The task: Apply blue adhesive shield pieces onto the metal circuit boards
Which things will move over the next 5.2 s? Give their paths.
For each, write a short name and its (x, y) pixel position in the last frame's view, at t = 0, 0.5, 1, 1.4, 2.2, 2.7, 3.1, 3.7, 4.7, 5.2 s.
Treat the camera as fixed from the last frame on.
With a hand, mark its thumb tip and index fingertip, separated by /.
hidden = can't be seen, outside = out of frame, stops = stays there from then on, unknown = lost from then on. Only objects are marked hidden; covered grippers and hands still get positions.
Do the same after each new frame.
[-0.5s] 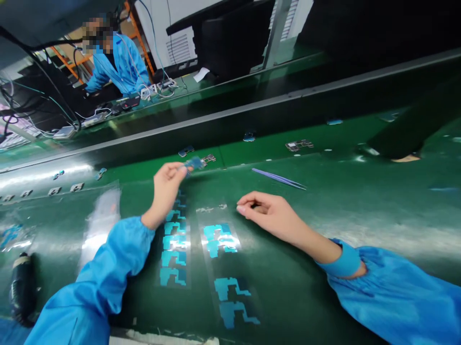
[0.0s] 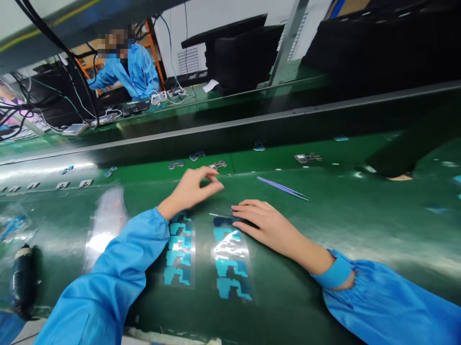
blue adhesive shield piece: (225, 222) (238, 208) (245, 192) (245, 194) (243, 196) (242, 196) (241, 197) (246, 192) (244, 193) (239, 200)
clear backing sheet with blue pieces: (232, 257) (225, 240) (234, 240) stops
left hand: (217, 187)/(214, 175) (238, 214)/(232, 207) (239, 228)/(237, 197) (239, 224)/(237, 198) (238, 225)/(237, 200) (238, 224)/(237, 200) (238, 224)/(236, 201) (238, 223)/(236, 199) (238, 223)/(237, 200) (228, 206)/(232, 197)
right hand: (237, 223)/(231, 217) (252, 206)/(248, 206) (257, 197)/(255, 193) (258, 196)/(258, 195) (255, 198)/(254, 197) (253, 198)/(252, 198) (252, 199)/(250, 199) (260, 193)/(257, 192) (258, 195)/(255, 193) (252, 201)/(249, 196)

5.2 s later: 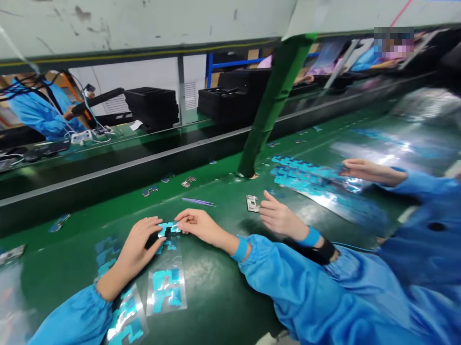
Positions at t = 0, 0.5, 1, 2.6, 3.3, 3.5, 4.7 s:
blue adhesive shield piece: (169, 228) (169, 227) (169, 228) hidden (165, 244) (167, 251) (172, 258)
metal circuit board: (12, 255) (12, 255) (12, 255) (49, 249) (176, 262) stops
left hand: (162, 238)/(162, 228) (159, 235)/(163, 227) (161, 235)/(164, 227) (44, 248)/(36, 248) (174, 269)/(168, 255) (170, 266)/(166, 250) (173, 273)/(170, 254)

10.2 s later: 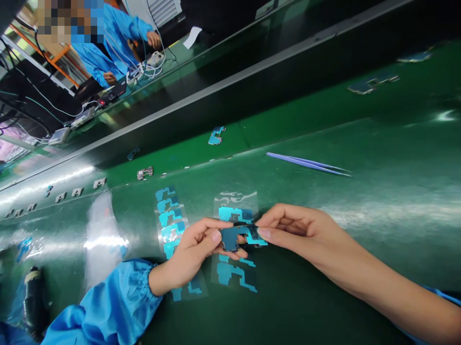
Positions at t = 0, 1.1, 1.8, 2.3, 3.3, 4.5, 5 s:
blue adhesive shield piece: (240, 237) (249, 253) (227, 117) (252, 106) stops
metal circuit board: (238, 238) (249, 256) (227, 118) (252, 106) stops
metal circuit board: hidden outside outside outside (338, 234) (306, 230) (314, 231)
purple-blue tweezers: (308, 164) (308, 164) (308, 164) (308, 164) (304, 156) (362, 180) (354, 182)
left hand: (220, 234)/(232, 227) (221, 232)/(230, 225) (204, 127)/(199, 133) (249, 150)/(233, 135) (313, 273)/(330, 246) (319, 296)/(326, 240) (319, 296)/(329, 242)
right hand: (254, 228)/(260, 236) (252, 231)/(252, 229) (450, 193)/outside (455, 209)/outside (317, 158)/(318, 157) (323, 169)/(334, 199) (317, 177)/(342, 202)

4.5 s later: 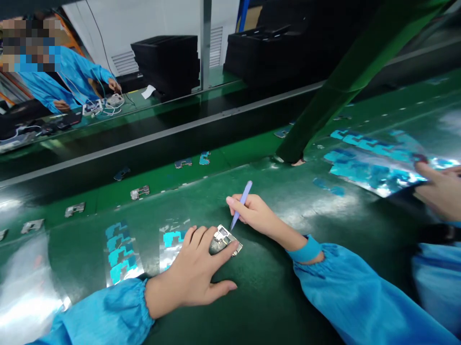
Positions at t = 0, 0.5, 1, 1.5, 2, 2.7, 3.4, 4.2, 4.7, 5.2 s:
right hand: (225, 199)/(235, 216) (226, 203)/(239, 218) (224, 204)/(241, 219) (224, 204)/(240, 220) (224, 203)/(240, 220) (223, 205)/(242, 220) (222, 204)/(241, 221) (222, 202)/(240, 220) (222, 201)/(236, 220) (223, 207)/(237, 227)

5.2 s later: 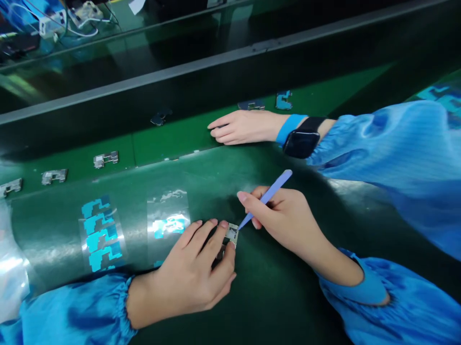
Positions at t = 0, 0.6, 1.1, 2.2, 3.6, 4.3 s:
purple-blue tweezers: (265, 198) (264, 197) (265, 196) (266, 195) (264, 192) (290, 193)
left hand: (231, 274)/(232, 246) (230, 271)/(233, 246) (229, 273)/(236, 246) (230, 272)/(237, 245) (231, 271)/(239, 243) (233, 268)/(224, 240)
right hand: (238, 194)/(255, 223) (239, 193)/(258, 222) (239, 191)/(259, 221) (240, 191)/(262, 223) (244, 192)/(265, 219) (254, 183)/(271, 221)

